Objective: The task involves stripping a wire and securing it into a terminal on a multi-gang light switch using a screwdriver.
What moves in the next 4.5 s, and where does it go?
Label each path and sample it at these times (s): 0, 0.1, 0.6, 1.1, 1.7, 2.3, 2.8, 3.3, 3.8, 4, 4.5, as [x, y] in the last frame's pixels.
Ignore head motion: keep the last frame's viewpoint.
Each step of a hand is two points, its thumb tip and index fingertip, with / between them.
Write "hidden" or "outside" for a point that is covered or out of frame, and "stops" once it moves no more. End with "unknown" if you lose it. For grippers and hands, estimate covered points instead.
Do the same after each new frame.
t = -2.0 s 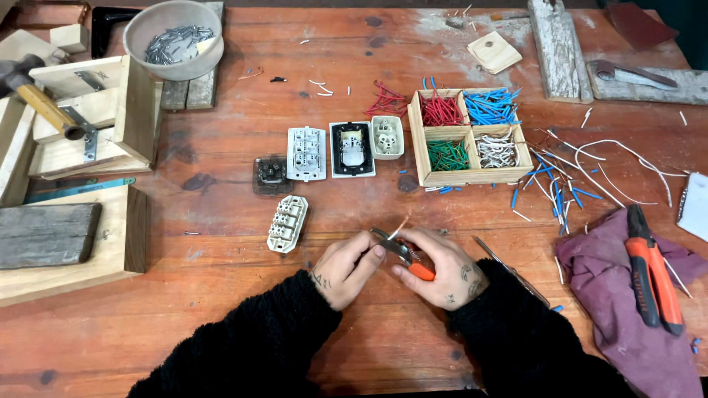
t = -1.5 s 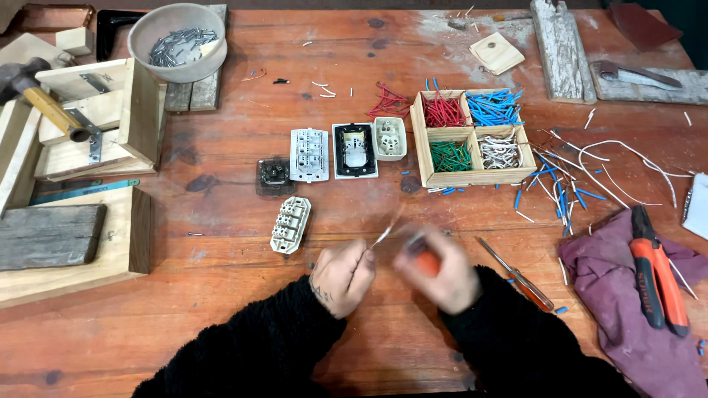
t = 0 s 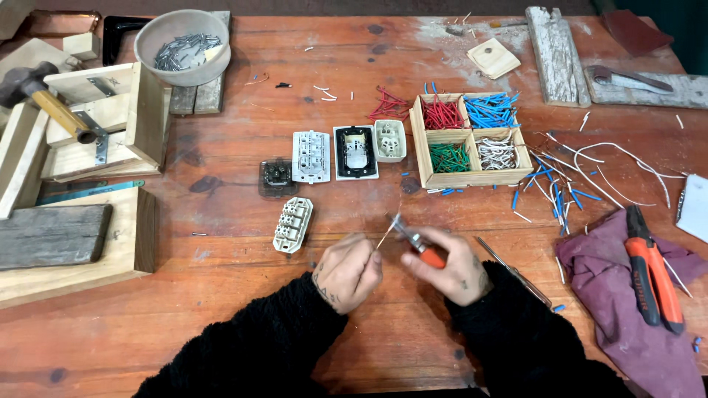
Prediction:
orange-handled cutting pliers: [420, 248] [508, 193] [526, 196] [433, 271] [417, 284] [416, 285] [416, 281] [409, 292] [411, 289] [413, 282] [478, 285]
short white wire with stripped copper end: [386, 234] [391, 255] [386, 237] [382, 239] [377, 243] [366, 229] [376, 241] [340, 219] hidden hidden hidden
small piece of white wire insulation: hidden hidden hidden [405, 248] [385, 268] [382, 270] [384, 265] [375, 281] [381, 275] [383, 268] [433, 270]
left hand: [378, 257]/[368, 273] [381, 273]/[369, 286] [381, 256]/[372, 269] [367, 227]/[376, 227] [390, 253]/[392, 255] [378, 241]/[383, 244] [390, 246]/[391, 253] [356, 217]/[356, 226] [260, 103]/[254, 101] [249, 101]/[237, 94] [277, 186]/[280, 186]
right hand: [404, 247]/[405, 225] [470, 206]/[465, 193] [501, 203]/[501, 185] [417, 271]/[415, 241] [407, 288]/[397, 261] [410, 292]/[398, 264] [407, 286]/[398, 260] [416, 302]/[398, 271] [413, 298]/[399, 272] [416, 295]/[402, 269] [466, 286]/[462, 252]

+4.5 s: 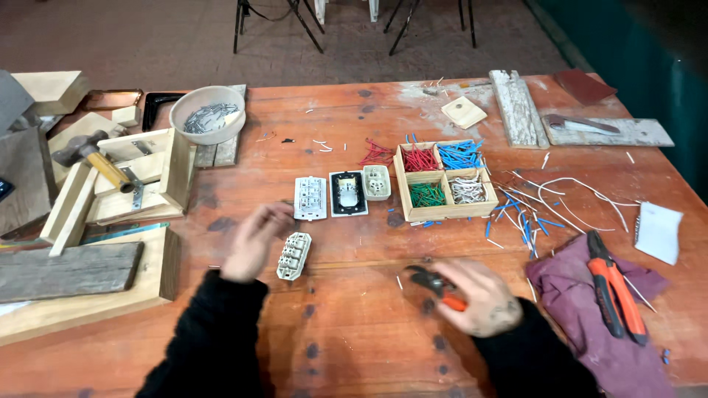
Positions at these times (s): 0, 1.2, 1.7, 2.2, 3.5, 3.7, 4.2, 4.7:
orange-handled cutting pliers: [441, 290] [547, 221] stops
short white wire with stripped copper end: hidden [368, 252] [354, 248] [365, 258] [379, 250] [375, 253] [372, 253] [367, 251]
left hand: [281, 219]/[283, 218] [376, 253]/[378, 248] [367, 249]/[371, 248] [367, 259]/[371, 250] [371, 259]/[360, 259] [370, 255]/[359, 255] [366, 251]/[348, 259] [351, 235]/[335, 276]
right hand: [443, 300]/[436, 268] [373, 266]/[372, 234] [478, 205]/[486, 193] [375, 264]/[373, 242] [386, 252]/[382, 249] [385, 255]/[379, 253] [391, 253]/[384, 252] [411, 242]/[406, 239]

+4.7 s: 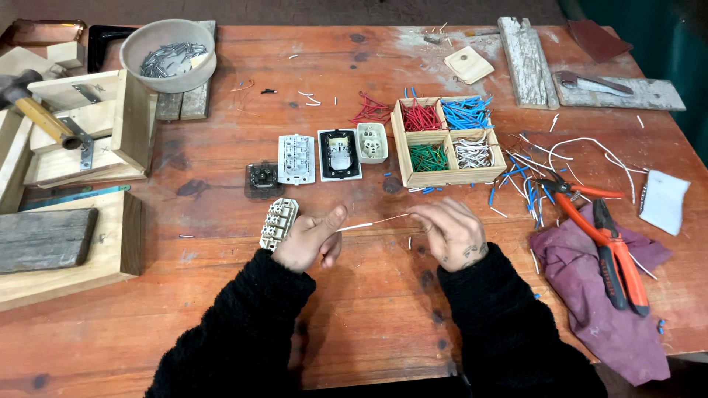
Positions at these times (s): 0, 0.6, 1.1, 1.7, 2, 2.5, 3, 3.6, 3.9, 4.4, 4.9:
short white wire with stripped copper end: [362, 226] [361, 220] [366, 221] [367, 215] [373, 218] [376, 225] [375, 214] [367, 203] [373, 219] [373, 216] [377, 220]
left hand: [343, 206]/[325, 252] [343, 201]/[330, 248] [350, 209]/[342, 250] [360, 218]/[355, 208] [355, 222]/[350, 222] [349, 216]/[359, 221] [336, 215]/[358, 213] [335, 208]/[330, 215] [357, 223]/[339, 197] [363, 223]/[354, 217] [357, 225]/[345, 228]
right hand: [413, 216]/[406, 212] [405, 222]/[399, 212] [414, 212]/[413, 203] [417, 206]/[411, 222] [421, 204]/[416, 219] [428, 205]/[422, 218] [420, 207]/[416, 222] [423, 208]/[416, 225] [424, 207]/[417, 224] [430, 204]/[422, 223] [432, 204]/[423, 220]

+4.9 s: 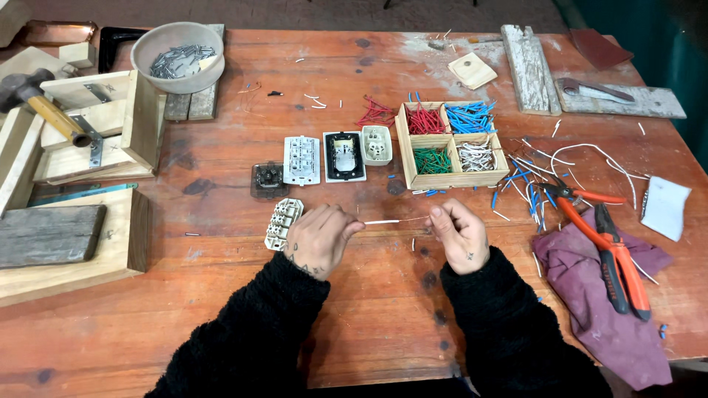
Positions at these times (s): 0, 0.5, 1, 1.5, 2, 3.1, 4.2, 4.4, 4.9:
short white wire with stripped copper end: [383, 222] [378, 225] [381, 221] [381, 223] [390, 227] [395, 234] [401, 242] [400, 245] [396, 237]
left hand: [364, 226]/[351, 229] [358, 217]/[342, 245] [362, 225]/[354, 225] [356, 216]/[350, 245] [372, 232]/[358, 236] [382, 246]/[372, 237] [390, 259]/[390, 276] [390, 265]/[393, 286] [384, 256]/[393, 273]
right hand: [437, 208]/[427, 224] [432, 210]/[424, 224] [437, 207]/[428, 224] [445, 210]/[435, 220] [415, 218]/[405, 212] [419, 216]/[412, 221] [423, 215]/[416, 223] [431, 210]/[425, 218] [636, 191]/[631, 167]

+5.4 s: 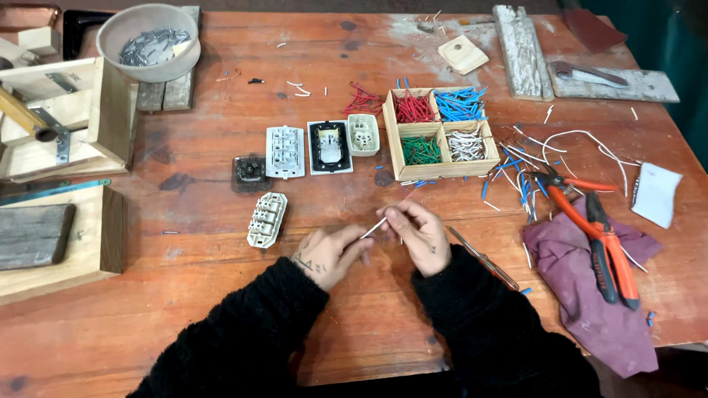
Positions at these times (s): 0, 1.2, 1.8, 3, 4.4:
left hand: [372, 241]/[373, 245] [377, 244]/[381, 247] [362, 227]/[360, 220] [342, 214]/[349, 208] [347, 216]/[355, 232]
right hand: [391, 210]/[382, 210] [405, 206]/[399, 206] [405, 206]/[403, 209] [402, 220]/[402, 218] [439, 194]/[430, 191]

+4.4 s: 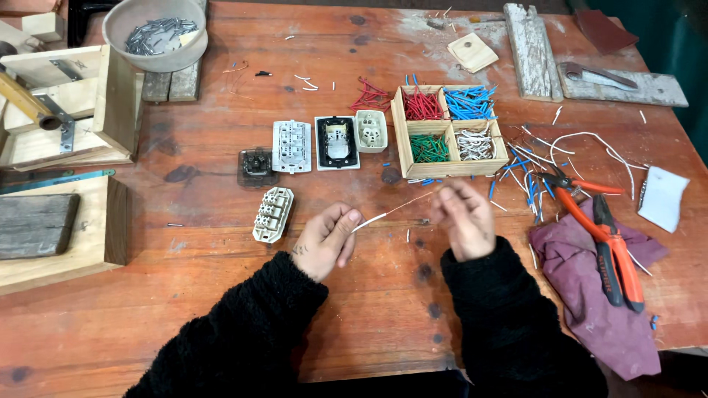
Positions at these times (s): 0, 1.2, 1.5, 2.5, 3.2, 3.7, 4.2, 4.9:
short white wire with stripped copper end: [375, 219] [382, 217] [379, 224] [397, 225] [397, 230] [375, 237] stops
cream multi-gang switch with rounded ends: [273, 214] [273, 214] [273, 214] [273, 214] [292, 221] [299, 172] [324, 181] [329, 183]
left hand: [354, 213]/[361, 230] [364, 219]/[358, 228] [358, 213]/[359, 248] [292, 180]/[287, 177] [309, 227]/[292, 198] [300, 186]/[294, 151] [325, 198]/[318, 158] [332, 201]/[323, 161]
right hand: [447, 194]/[437, 191] [439, 203]/[434, 202] [442, 204]/[435, 202] [408, 214]/[401, 212] [405, 220]/[402, 213] [377, 245]/[375, 237] stops

